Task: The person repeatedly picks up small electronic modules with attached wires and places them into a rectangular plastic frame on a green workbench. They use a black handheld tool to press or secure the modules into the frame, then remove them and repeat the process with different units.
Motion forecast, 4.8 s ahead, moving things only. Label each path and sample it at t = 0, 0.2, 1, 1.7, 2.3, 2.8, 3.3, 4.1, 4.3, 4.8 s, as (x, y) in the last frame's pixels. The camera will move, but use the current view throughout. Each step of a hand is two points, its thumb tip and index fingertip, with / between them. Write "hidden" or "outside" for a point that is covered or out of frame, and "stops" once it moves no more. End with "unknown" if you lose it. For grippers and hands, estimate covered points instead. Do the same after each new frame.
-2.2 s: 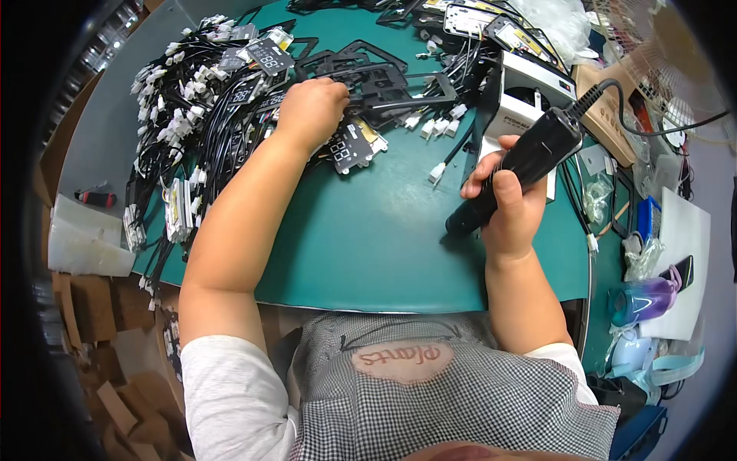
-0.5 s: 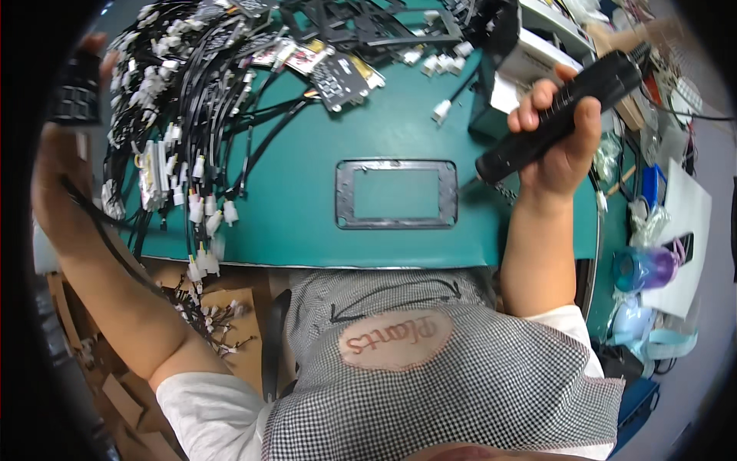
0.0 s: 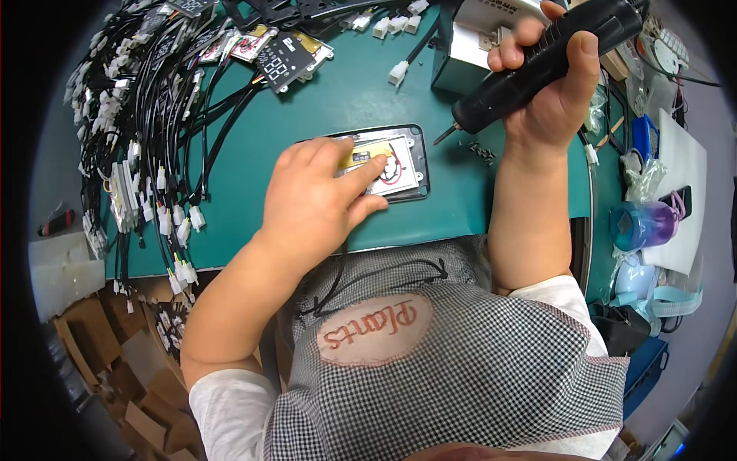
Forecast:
black electric screwdriver: (547, 65) (547, 68) (641, 86) (570, 110) (538, 100) (543, 111) (659, 112) (579, 167) (540, 166) (539, 163)
black rectangular plastic frame: (371, 166) (369, 167) (392, 168) (398, 171) (395, 172) stops
wired display module: (371, 167) (367, 167) (383, 168) (389, 171) stops
left hand: (369, 206)/(378, 163) (360, 196)/(371, 159) (373, 202)/(384, 164) (374, 202)/(389, 162) (381, 201)/(389, 168) (378, 200)/(389, 164) (377, 203)/(388, 165) (376, 205)/(389, 165) stops

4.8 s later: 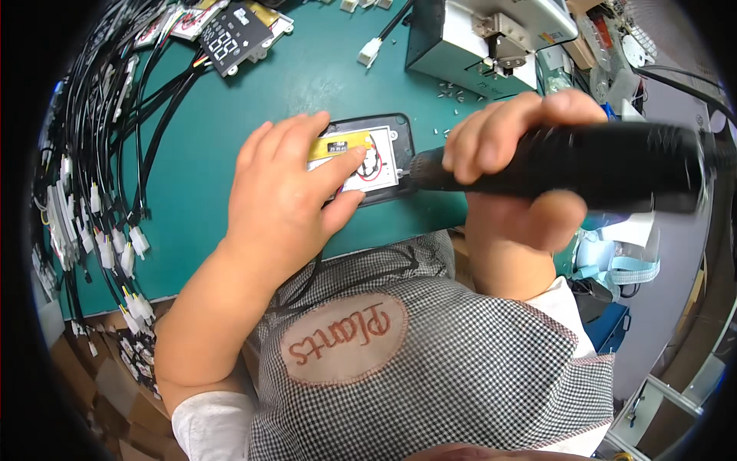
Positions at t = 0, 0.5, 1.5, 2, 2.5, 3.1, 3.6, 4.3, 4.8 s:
black electric screwdriver: (558, 165) (645, 76) (293, 280) (297, 274) (415, 187) (535, 70) (552, 150) (616, 92) (582, 63)
black rectangular plastic frame: (356, 161) (360, 161) (332, 159) (327, 158) (315, 159) hidden hidden hidden hidden
wired display module: (350, 161) (350, 162) (330, 160) (327, 157) (313, 160) hidden hidden hidden hidden
black rectangular plastic frame: hidden hidden hidden hidden outside outside outside (239, 173) (256, 214)
wired display module: (235, 38) (235, 38) (235, 38) (235, 38) (235, 38) (235, 38) (235, 38) (235, 38) (204, 47)
left hand: (341, 193)/(356, 153) (334, 199)/(349, 153) (306, 203)/(301, 139) (311, 204)/(307, 138) (308, 201)/(307, 143) unknown
right hand: (590, 259)/(565, 92) (713, 133)/(677, 55) (417, 408)/(277, 169) (395, 375)/(291, 153) (364, 325)/(317, 115) (611, 183)/outside (512, 361)/(528, 35) (676, 187)/outside (664, 162)/outside

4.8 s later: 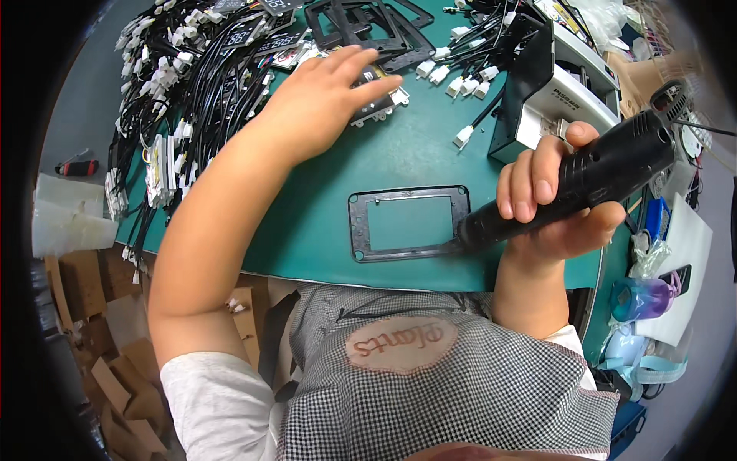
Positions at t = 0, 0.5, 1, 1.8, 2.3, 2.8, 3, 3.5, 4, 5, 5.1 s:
black electric screwdriver: (570, 182) (564, 171) (577, 169) (623, 211) (627, 221) (589, 187) stops
black rectangular plastic frame: (410, 222) (410, 222) (410, 222) (439, 208) (390, 157) stops
wired display module: (366, 92) (143, 25) (162, 122) (432, 209) (384, 158) (382, 150) stops
black and silver screw feeder: (553, 92) (553, 92) (553, 92) (553, 92) (553, 92) (556, 138) (558, 132) (550, 121) (561, 126) stops
bunch of small silver screws: hidden hidden hidden (528, 213) (528, 213) (528, 213) (528, 213) (523, 199) (510, 224) (480, 273) (480, 272)
right hand: (635, 232)/(573, 111) (631, 210)/(562, 108) (646, 194)/(601, 106) (671, 271)/(662, 171) (654, 204)/(646, 187) (558, 171)/(583, 146) (565, 151)/(582, 136) (567, 135)/(578, 128) (567, 246)/(554, 253) (490, 243)/(472, 243) (490, 243)/(473, 243)

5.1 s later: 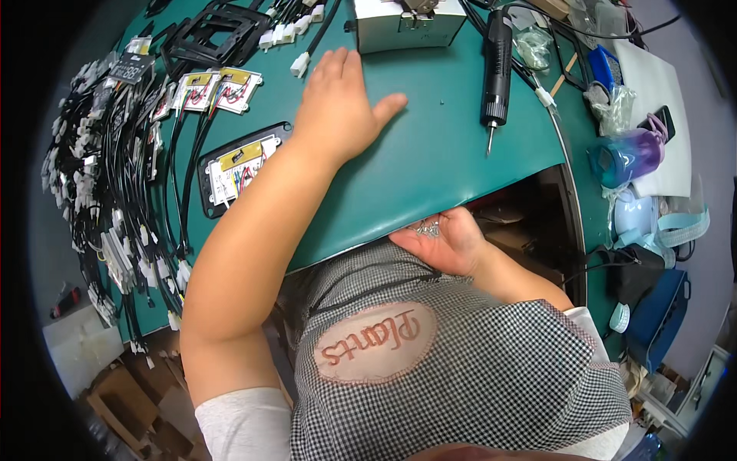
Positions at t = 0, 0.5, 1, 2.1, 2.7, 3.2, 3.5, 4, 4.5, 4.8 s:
black electric screwdriver: (496, 69) (496, 69) (496, 69) (496, 69) (496, 69) (496, 69) (490, 73) (608, 41) (563, 19) (562, 26)
black rectangular plastic frame: (249, 167) (249, 167) (249, 167) (249, 167) (249, 167) (256, 168) (322, 178) (350, 169) stops
wired display module: (242, 168) (242, 168) (242, 168) (242, 168) (242, 168) (253, 166) (317, 178) (343, 172) stops
bunch of small silver screws: (427, 229) (426, 228) (449, 243) hidden hidden hidden hidden hidden hidden hidden
left hand: (396, 105)/(359, 55) (459, 188)/(465, 133) (423, 274)/(445, 226) (340, 246)/(322, 172) (195, 229)/(186, 196) (241, 206)/(243, 162) (305, 212)/(304, 173) (329, 211)/(328, 169) stops
right hand: (424, 192)/(404, 203) (426, 192)/(400, 199) (438, 205)/(432, 224) outside outside outside (479, 60)/(501, 25) (675, 60)/(636, 2) (694, 134)/outside (701, 147)/outside

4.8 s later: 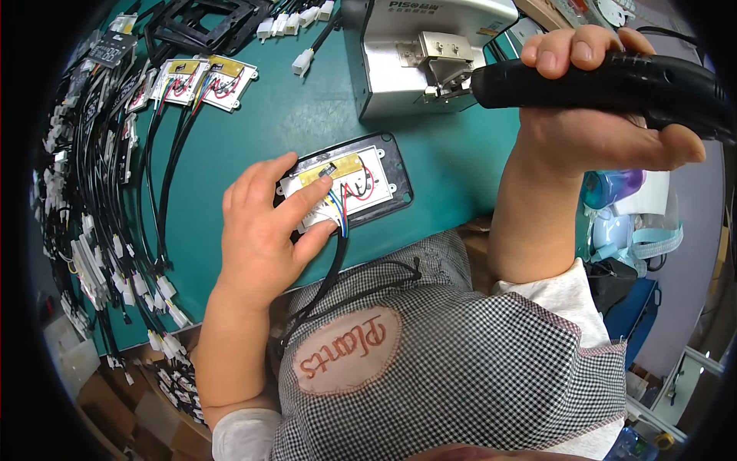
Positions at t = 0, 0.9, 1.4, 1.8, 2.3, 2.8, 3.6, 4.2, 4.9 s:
black electric screwdriver: (601, 83) (535, 157) (518, 165) (511, 178) (595, 132) (590, 79) (611, 97) (542, 135) (500, 139)
black rectangular plastic frame: (348, 184) (346, 185) (345, 185) (343, 187) (348, 187) (348, 184) (350, 185) (347, 200) (344, 202)
wired display module: (341, 187) (339, 186) (337, 187) (336, 188) (340, 187) (340, 187) (344, 187) (340, 203) (338, 203)
left hand: (320, 228)/(321, 182) (317, 221)/(319, 180) (317, 223)/(318, 181) (315, 226)/(319, 183) (316, 226)/(318, 181) (320, 227)/(319, 183) (318, 232)/(319, 188) (314, 240)/(320, 198) (317, 240)/(323, 196)
right hand: (691, 196)/(631, 40) (649, 262)/(539, 75) (610, 275)/(507, 100) (595, 288)/(484, 121) (686, 253)/(641, 79) (697, 198)/(623, 29) (687, 221)/(652, 50) (649, 257)/(542, 55) (606, 234)/(472, 77)

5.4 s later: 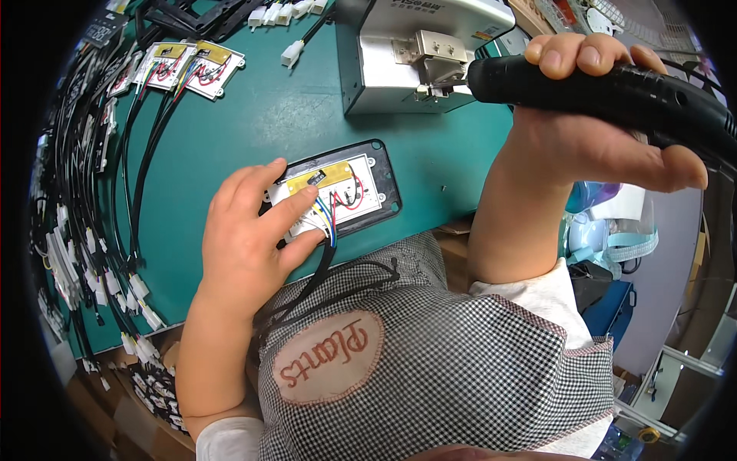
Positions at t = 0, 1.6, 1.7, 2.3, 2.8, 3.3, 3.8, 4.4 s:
black electric screwdriver: (605, 95) (281, 303) (303, 267) (450, 117) (444, 97) (473, 101) (478, 97) (459, 93)
black rectangular plastic frame: (334, 191) (294, 207) (301, 202) (150, 206) hidden hidden hidden hidden
wired display module: (327, 195) (291, 207) (297, 202) (153, 207) hidden hidden hidden hidden
black rectangular plastic frame: hidden hidden hidden hidden hidden (137, 42) (83, 139) (183, 239)
left hand: (303, 236)/(307, 190) (293, 237)/(274, 175) (294, 236)/(278, 173) (143, 266)/(102, 223) unknown
right hand: (683, 219)/(643, 55) (411, 412)/(212, 269) (447, 373)/(241, 226) (645, 169)/outside (603, 137)/(394, 25) (618, 183)/(374, 55) (617, 134)/(450, 4) (620, 131)/outside

